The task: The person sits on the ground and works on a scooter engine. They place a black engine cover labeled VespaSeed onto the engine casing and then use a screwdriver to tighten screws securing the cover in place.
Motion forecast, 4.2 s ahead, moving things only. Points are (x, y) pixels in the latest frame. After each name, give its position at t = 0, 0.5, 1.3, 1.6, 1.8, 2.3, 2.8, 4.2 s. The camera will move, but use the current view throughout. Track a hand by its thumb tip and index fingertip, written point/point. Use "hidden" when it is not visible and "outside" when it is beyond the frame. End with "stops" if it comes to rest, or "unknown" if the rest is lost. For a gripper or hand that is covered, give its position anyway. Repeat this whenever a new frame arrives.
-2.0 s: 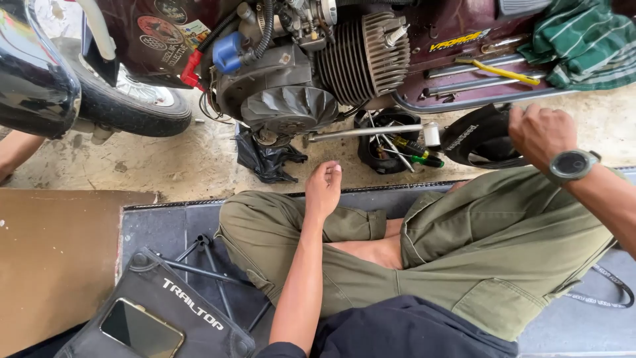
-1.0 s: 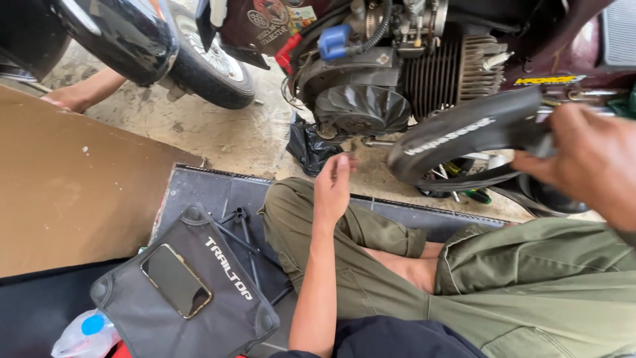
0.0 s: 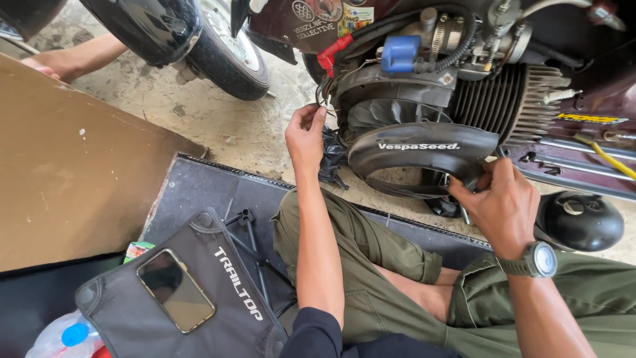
black VespaSeed engine cover: (421, 159) (416, 155) (405, 142) (407, 140) (407, 136) (398, 126) (398, 123) (393, 116)
left hand: (322, 110)/(318, 108) (316, 102)/(314, 104) (316, 101)/(313, 98) (322, 103)/(315, 98) (316, 101)/(311, 98) (314, 104)/(314, 104) (362, 140)/(328, 118) (359, 132)/(336, 113)
right hand: (455, 182)/(490, 178) (447, 178)/(483, 177) (432, 166)/(470, 165) (434, 166)/(472, 166) (435, 164)/(472, 164) (425, 154)/(463, 151) (427, 147)/(464, 143) (423, 139)/(458, 132)

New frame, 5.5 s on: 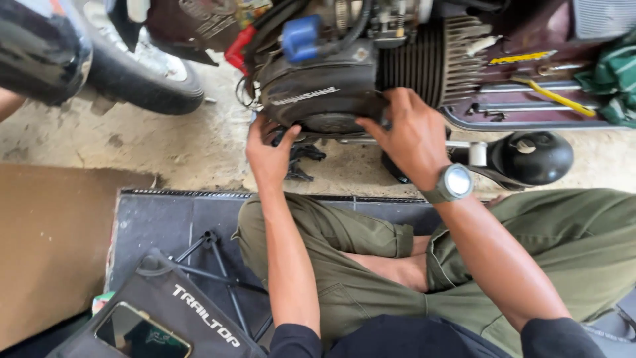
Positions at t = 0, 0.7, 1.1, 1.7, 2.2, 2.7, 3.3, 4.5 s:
small silver screw: hidden hidden hidden hidden hidden (367, 101) (296, 80) (291, 76)
left hand: (301, 129)/(266, 112) (297, 127)/(265, 113) (298, 126)/(267, 113) (295, 128)/(269, 115) (294, 128)/(268, 114) (290, 126)/(266, 112) (290, 124)/(260, 112) (285, 126)/(262, 112)
right hand: (362, 124)/(385, 97) (363, 118)/(384, 99) (366, 121)/(387, 99) (475, 112)/(473, 101) (484, 110)/(489, 108) (357, 107)/(364, 98) (278, 79)/(282, 76) (270, 77)/(287, 81)

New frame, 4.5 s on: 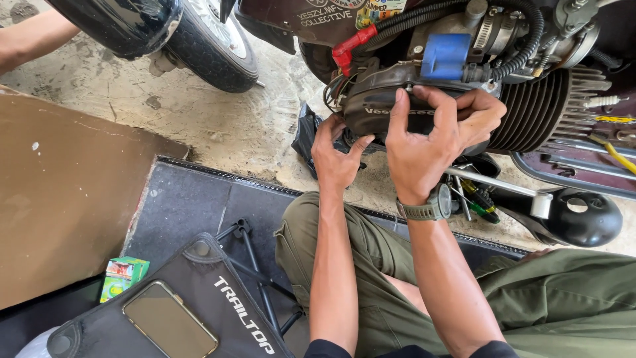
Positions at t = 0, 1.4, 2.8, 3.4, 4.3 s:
black VespaSeed engine cover: (412, 117) (408, 113) (392, 118) (414, 120) (414, 120)
left hand: (371, 135)/(343, 114) (371, 135)/(343, 114) (366, 137)/(339, 117) (381, 164)/(370, 161) (432, 195)/(425, 195)
right hand: (405, 88)/(420, 96) (403, 86)/(423, 95) (563, 175)/(570, 175) (539, 156)/(537, 157) (467, 197)/(466, 189)

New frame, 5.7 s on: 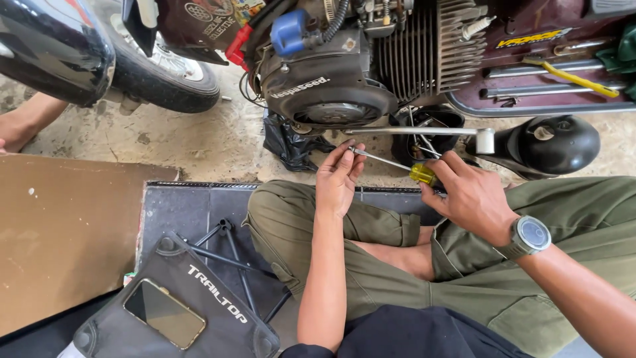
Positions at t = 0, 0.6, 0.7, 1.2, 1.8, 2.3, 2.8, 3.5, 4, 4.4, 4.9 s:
yellow and black screwdriver: (417, 172) (388, 175) (378, 177) (300, 171) (281, 162) (276, 160) (272, 159) (274, 157) stops
small silver screw: (351, 149) (328, 149) (320, 150) (262, 133) (266, 109) (270, 107) (270, 106) hidden hidden hidden hidden
bundle of thin engine wires: (250, 87) (250, 87) (250, 87) (250, 87) (250, 87) (250, 87) (250, 87) (250, 87) (250, 87) (250, 87) (237, 84)
left hand: (351, 153)/(351, 141) (329, 153)/(326, 143) (321, 153)/(318, 142) (260, 133)/(257, 126) (264, 106)/(262, 108) (266, 104)/(264, 103) (268, 102)/(266, 101) (280, 120)/(279, 116) (251, 112)/(250, 105) (257, 103)/(251, 95) (235, 99)/(235, 95)
right hand: (421, 181)/(429, 165) (393, 188)/(398, 167) (382, 191)/(378, 161) (297, 183)/(277, 139) (276, 165)/(277, 146) (270, 161)/(274, 145) (266, 159)/(272, 144) (264, 159)/(275, 147) (266, 156)/(274, 150) stops

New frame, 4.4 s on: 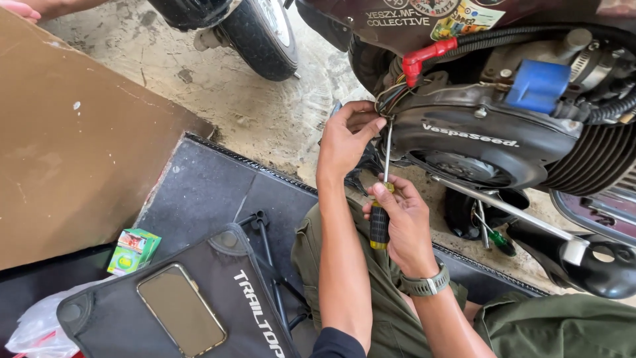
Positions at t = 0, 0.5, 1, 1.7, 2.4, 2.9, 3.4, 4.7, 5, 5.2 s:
yellow and black screwdriver: (385, 185) (384, 185) (382, 185) (379, 185) (396, 204) (425, 175) (426, 171) stops
bundle of thin engine wires: (391, 99) (388, 93) (392, 97) (390, 92) (394, 93) (397, 91) (399, 89) stops
left hand: (384, 117)/(376, 104) (370, 105)/(367, 98) (382, 116)/(372, 105) (377, 106)/(372, 100) (381, 106)/(374, 99) (384, 106)/(378, 100) (388, 105)/(381, 100) stops
right hand: (379, 184)/(382, 176) (379, 185)/(381, 176) (375, 186)/(380, 183) (386, 184)/(367, 184) (387, 197)/(378, 202) (410, 154)/(420, 153) (409, 151)/(414, 154) stops

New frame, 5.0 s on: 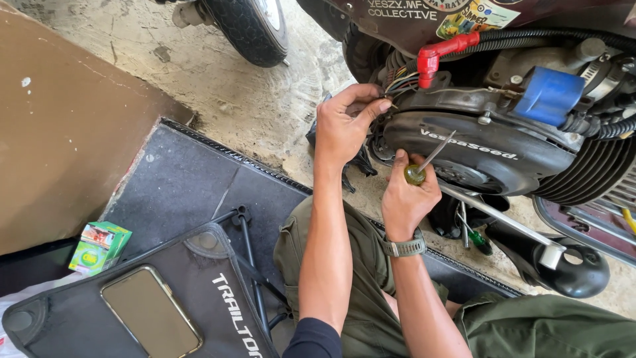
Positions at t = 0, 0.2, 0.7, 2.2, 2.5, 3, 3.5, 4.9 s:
left hand: (387, 102)/(381, 95) (387, 104)/(381, 95) (388, 108)/(383, 99) (386, 106)/(380, 99) (385, 105)/(380, 99) (387, 105)/(380, 99) (386, 106)/(380, 100) (394, 149)/(379, 139)

